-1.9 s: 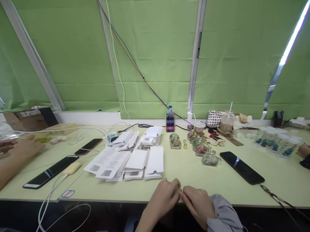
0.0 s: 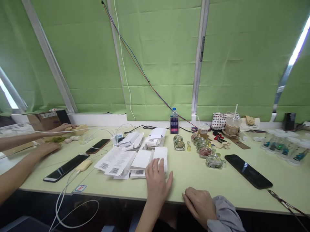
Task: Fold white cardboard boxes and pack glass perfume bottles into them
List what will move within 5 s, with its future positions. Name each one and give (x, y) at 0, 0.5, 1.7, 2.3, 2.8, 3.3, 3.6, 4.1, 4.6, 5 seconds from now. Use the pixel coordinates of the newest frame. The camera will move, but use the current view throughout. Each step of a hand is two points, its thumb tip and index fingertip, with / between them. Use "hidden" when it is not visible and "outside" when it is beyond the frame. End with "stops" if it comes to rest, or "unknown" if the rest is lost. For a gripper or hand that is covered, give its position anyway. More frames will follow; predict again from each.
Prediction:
white carton with flower print: hidden (157, 163) (165, 170) (168, 161) (182, 160) (178, 162) (174, 168) (179, 173) (180, 172) (179, 168)
plain white cardboard insert: (160, 157) (173, 167) (192, 169) (197, 163) stops
left hand: (169, 171)/(165, 161) (173, 173)/(178, 167) (172, 178)/(161, 163) (153, 163)/(169, 161) (165, 163)/(184, 161) (171, 157)/(163, 143) (167, 161)/(163, 150) (175, 198)/(173, 166) (180, 190)/(175, 165) (180, 189)/(173, 163)
right hand: (185, 194)/(188, 201) (190, 188)/(189, 190) (190, 187)/(185, 174) (188, 173)/(186, 157) (192, 154)/(188, 141) (186, 156)/(186, 141) (189, 182)/(186, 156) (193, 183)/(187, 166) (195, 179)/(188, 164) (196, 189)/(190, 162)

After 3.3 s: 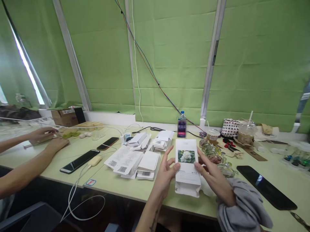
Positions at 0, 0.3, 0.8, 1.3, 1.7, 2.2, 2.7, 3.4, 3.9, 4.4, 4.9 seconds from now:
white carton with flower print: (187, 167) (183, 173) (189, 179) (189, 177) (189, 173) (188, 171) (189, 171) (189, 171) (188, 171) (189, 170) (189, 168)
left hand: (181, 161)/(172, 146) (176, 165)/(171, 153) (184, 204)/(182, 171) (189, 197)/(184, 170) (190, 196)/(182, 168) (190, 197)/(184, 169) (189, 194)/(186, 170) (190, 197)/(186, 172) (196, 211)/(187, 173) (192, 197)/(186, 173) (190, 196)/(189, 174)
right hand: (196, 162)/(196, 146) (199, 190)/(195, 161) (203, 191)/(196, 172) (206, 187)/(198, 170) (207, 198)/(200, 168) (201, 185)/(197, 167) (201, 186)/(198, 168) (201, 185)/(197, 169) (201, 184)/(197, 169) (202, 184)/(197, 170) (202, 187)/(200, 169)

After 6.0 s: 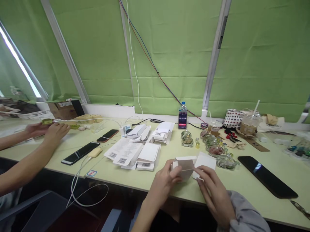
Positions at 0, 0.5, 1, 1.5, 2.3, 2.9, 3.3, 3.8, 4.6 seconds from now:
white carton with flower print: (185, 169) (181, 167) (177, 167) (176, 170) (178, 167) (176, 165) stops
left hand: (177, 176)/(180, 166) (177, 177)/(173, 156) (174, 173)/(169, 153) (166, 161)/(171, 156) (181, 167)/(172, 158) (171, 162)/(165, 148) (177, 169)/(166, 148) (171, 171)/(164, 153) (208, 179)/(183, 142)
right hand: (202, 181)/(194, 170) (190, 182)/(192, 161) (180, 170)/(182, 151) (183, 166)/(182, 157) (182, 172)/(182, 160) (204, 164)/(208, 157) (204, 172)/(209, 158) (213, 162)/(209, 152) (213, 168)/(204, 170)

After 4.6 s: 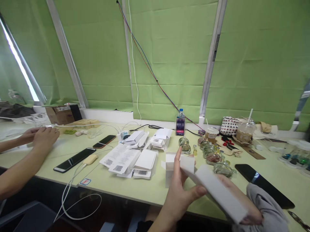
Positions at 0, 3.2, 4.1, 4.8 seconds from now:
white carton with flower print: (172, 171) (172, 171) (174, 179) (175, 179)
plain white cardboard insert: (217, 191) (216, 218) (177, 158) (172, 165)
left hand: (205, 188)/(181, 149) (199, 203)/(203, 201) (170, 176)/(173, 175) (167, 177)/(166, 159)
right hand: (210, 176)/(202, 178) (230, 210)/(222, 219) (190, 147)/(187, 146) (180, 158)/(178, 162)

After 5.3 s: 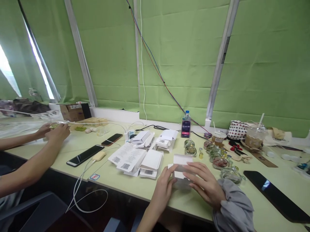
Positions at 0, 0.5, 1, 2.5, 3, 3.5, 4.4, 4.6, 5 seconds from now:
white carton with flower print: (182, 176) (183, 172) (180, 172) hidden hidden (179, 167) (183, 169) stops
plain white cardboard insert: (181, 171) (182, 165) (177, 167) hidden hidden (176, 166) (181, 169) (181, 169) (183, 165)
left hand: (173, 178)/(178, 165) (179, 170)/(172, 156) (175, 164)/(171, 156) unknown
right hand: (190, 181)/(183, 173) (194, 193)/(190, 165) (183, 197)/(184, 169) unknown

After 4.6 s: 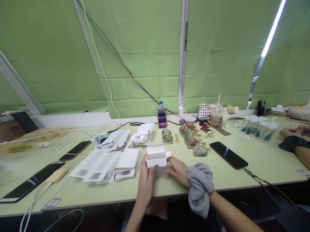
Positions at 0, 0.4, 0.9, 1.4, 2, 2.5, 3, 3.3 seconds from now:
round glass perfume bottle: (201, 151) (200, 151) (200, 151) (197, 153) (184, 163) stops
small clear glass stopper: (209, 151) hidden hidden hidden hidden (205, 153) (201, 164) (200, 161)
left hand: (153, 164)/(146, 153) (156, 169)/(143, 154) (150, 178)/(137, 165) (197, 170)/(191, 152) (182, 168)/(185, 155) (183, 169)/(185, 154) (184, 168)/(183, 153) (183, 167)/(182, 151)
right hand: (168, 168)/(164, 161) (204, 148)/(200, 141) (200, 153)/(198, 142) (200, 152)/(194, 147) (195, 155)/(191, 152) (204, 153)/(202, 152) (202, 162)/(201, 161) (205, 152)/(202, 152)

